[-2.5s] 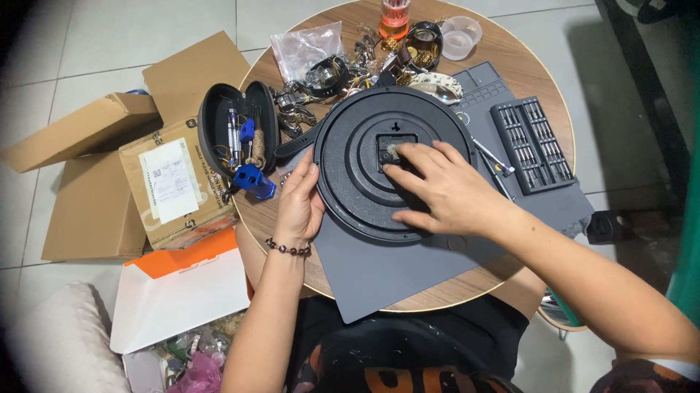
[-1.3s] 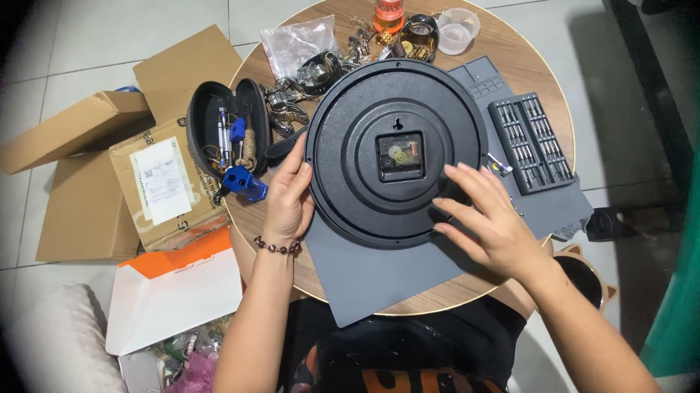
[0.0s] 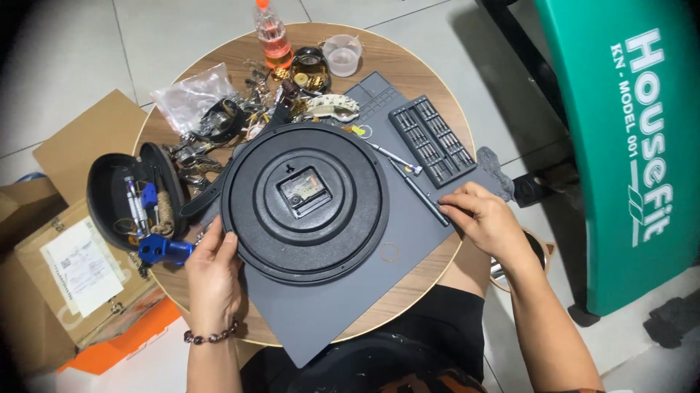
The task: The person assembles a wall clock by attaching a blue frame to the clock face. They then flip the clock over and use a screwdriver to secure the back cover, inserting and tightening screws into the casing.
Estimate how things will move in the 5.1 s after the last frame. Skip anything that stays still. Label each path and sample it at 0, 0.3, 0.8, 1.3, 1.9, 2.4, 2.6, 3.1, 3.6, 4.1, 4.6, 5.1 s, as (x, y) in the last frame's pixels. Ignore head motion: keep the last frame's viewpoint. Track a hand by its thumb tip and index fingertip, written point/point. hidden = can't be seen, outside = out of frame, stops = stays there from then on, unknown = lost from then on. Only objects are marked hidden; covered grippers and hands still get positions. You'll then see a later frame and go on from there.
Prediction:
dark gray screwdriver: (422, 196) (422, 196) (422, 196) (422, 196) (422, 196) (422, 196) (422, 196) (408, 193) (443, 166) (342, 262) (336, 265) (329, 268)
small silver screw: hidden hidden (436, 211) (336, 271) (323, 271) (327, 273) (327, 273) (327, 273) (327, 273) (327, 273) hidden hidden
left hand: (231, 239)/(223, 217) (235, 238)/(224, 217) (308, 289)/(303, 273) (307, 285)/(306, 282) (307, 283)/(305, 282) (304, 284)/(302, 283) (300, 288)/(297, 287) (305, 289)/(301, 286) stops
right hand: (446, 211)/(443, 204) (442, 209)/(443, 206) (443, 215)/(444, 212) (342, 271)/(340, 269) (326, 277)/(335, 274) (342, 256)/(330, 257) (429, 198)/(428, 189) (420, 209)/(423, 196) (475, 179)/(466, 168) (391, 263)/(361, 250) (366, 267)/(354, 255) (354, 267)/(352, 261)

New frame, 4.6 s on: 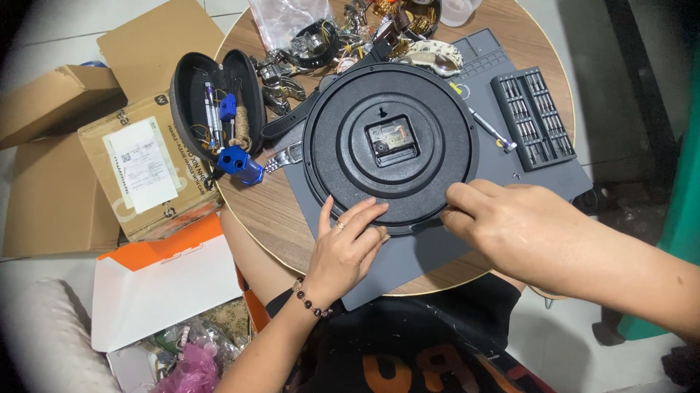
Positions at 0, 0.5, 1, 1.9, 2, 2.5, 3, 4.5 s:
dark gray screwdriver: (433, 223) (422, 224) (414, 223) (413, 228) (414, 228) (423, 234) (417, 238) (427, 235)
left hand: (383, 238)/(380, 241) (382, 237)/(381, 239) (385, 233)/(381, 233) (323, 89)/(324, 108) (309, 85)/(317, 99) (313, 95)/(323, 98) (315, 95)/(325, 98) (298, 101)/(299, 81)
right hand: (475, 231)/(460, 216) (458, 228)/(454, 222) (449, 219)/(438, 214) (455, 230)/(439, 223) (457, 235)/(439, 228) (470, 253)/(453, 240) (454, 254)/(449, 245) (452, 244)/(454, 240)

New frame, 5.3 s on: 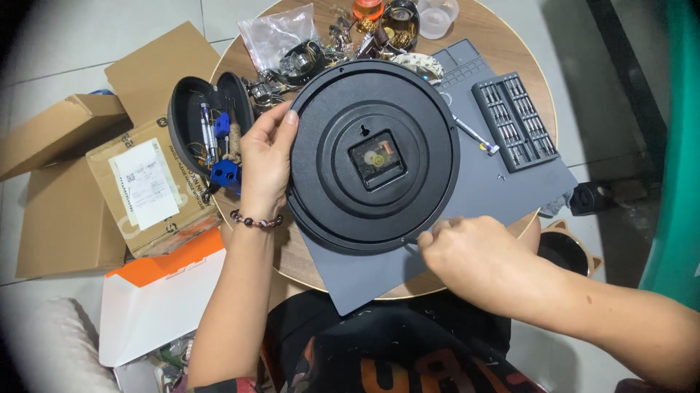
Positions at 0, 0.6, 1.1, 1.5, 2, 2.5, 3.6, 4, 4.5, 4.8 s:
dark gray screwdriver: (415, 241) (412, 239) (409, 237) (489, 185) (475, 188) (522, 209) (562, 221) (492, 189) (478, 196) (467, 202)
small silver screw: (402, 240) (401, 238) (417, 208) (430, 185) (445, 157) (489, 180) (509, 177) stops
left hand: (290, 115)/(292, 105) (291, 113)/(290, 102) (290, 111)/(290, 100) (287, 126)/(290, 118) (288, 125)/(292, 120) (299, 127)/(292, 113) (499, 182)/(503, 172) (331, 157)/(328, 149) (310, 251)/(325, 244) (323, 224)/(328, 223)
right hand: (440, 251)/(437, 244) (443, 253)/(441, 245) (441, 254)/(438, 241) (490, 197)/(490, 182) (475, 209)/(477, 193) (519, 226)/(521, 210) (557, 241)/(560, 221) (494, 211)/(500, 194) (413, 215)/(406, 170) (372, 210)/(368, 170)

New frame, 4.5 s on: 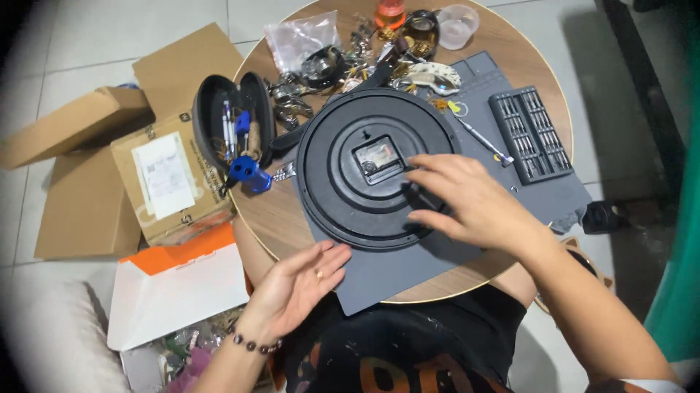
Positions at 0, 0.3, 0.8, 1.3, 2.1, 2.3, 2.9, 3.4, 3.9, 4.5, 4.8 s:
black clock body with white dial: (378, 167) (372, 164) (367, 156) (366, 160) (360, 142) (376, 113) (427, 85) (402, 60) (360, 93) (349, 138) (351, 134)
dark blue clock frame with glass: (378, 171) (370, 169) (368, 160) (365, 163) (359, 165) (357, 169) (358, 166) (357, 157) (355, 157) (349, 155) (349, 150)
dark gray screwdriver: (479, 206) (459, 214) (418, 229) stops
left hand: (314, 251)/(329, 245) (328, 226)/(333, 226) (321, 220)/(320, 202) (335, 225)/(324, 197) (332, 222)/(324, 198) (329, 217)/(323, 204) (322, 216)/(325, 211) (318, 211)/(327, 203) (340, 217)/(338, 207) (345, 218)/(334, 197) (343, 215)/(332, 197)
right hand: (415, 220)/(409, 176) (376, 214)/(373, 176) (355, 188)/(348, 160) (359, 183)/(343, 163) (371, 156)/(366, 130) (403, 122)/(406, 81) (456, 94)/(463, 59) (442, 42)/(442, 10) (379, 87)/(389, 49) (349, 155)/(339, 147) (353, 148)/(347, 137)

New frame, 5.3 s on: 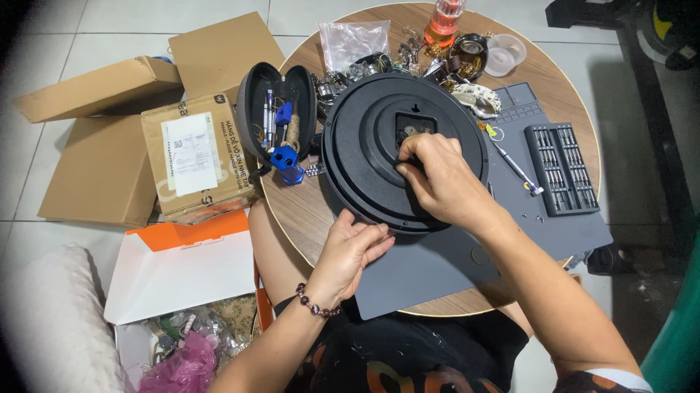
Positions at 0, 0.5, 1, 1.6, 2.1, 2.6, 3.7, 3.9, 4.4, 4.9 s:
black clock body with white dial: (406, 151) (404, 154) (405, 158) (403, 166) (406, 164) (403, 163) (412, 166) stops
dark blue clock frame with glass: (398, 162) (397, 165) (399, 165) (401, 170) (404, 168) (401, 168) (412, 170) stops
small silver screw: (539, 217) (539, 217) (539, 217) (539, 217) (539, 217) (539, 217) (542, 214) (543, 218) (429, 238) (425, 240)
left hand: (385, 229)/(368, 206) (384, 229)/(369, 206) (380, 218)/(370, 209) (375, 230)/(364, 250) (375, 229)/(368, 252) (369, 241)/(357, 264) (392, 243)/(393, 232) (398, 244)/(400, 230) stops
right hand: (404, 167)/(402, 158) (401, 170)/(398, 163) (397, 180)/(396, 173) (392, 193)/(390, 188) (392, 188)/(390, 183) (400, 192)/(396, 173) (549, 221)/(547, 217) (547, 224)/(549, 223) (430, 240)/(430, 236) (428, 247)/(427, 245)

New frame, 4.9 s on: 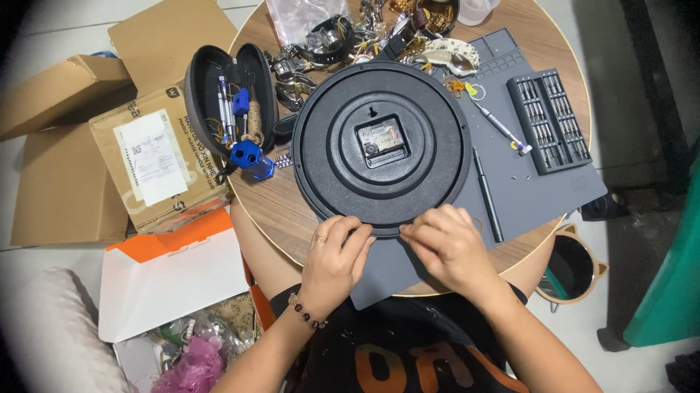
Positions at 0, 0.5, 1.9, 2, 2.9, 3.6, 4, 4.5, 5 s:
dark gray screwdriver: (489, 199) (489, 199) (416, 228) (416, 228) (395, 231) stops
left hand: (375, 235)/(372, 228) (372, 237)/(372, 228) (387, 238)/(391, 226) stops
right hand: (404, 237)/(402, 235) (485, 212)/(492, 197) (466, 258)/(435, 228) (463, 261)/(433, 231) (427, 247)/(418, 237) (427, 242)/(428, 234) (432, 239)/(426, 232) (438, 238)/(426, 231) (430, 239)/(418, 231)

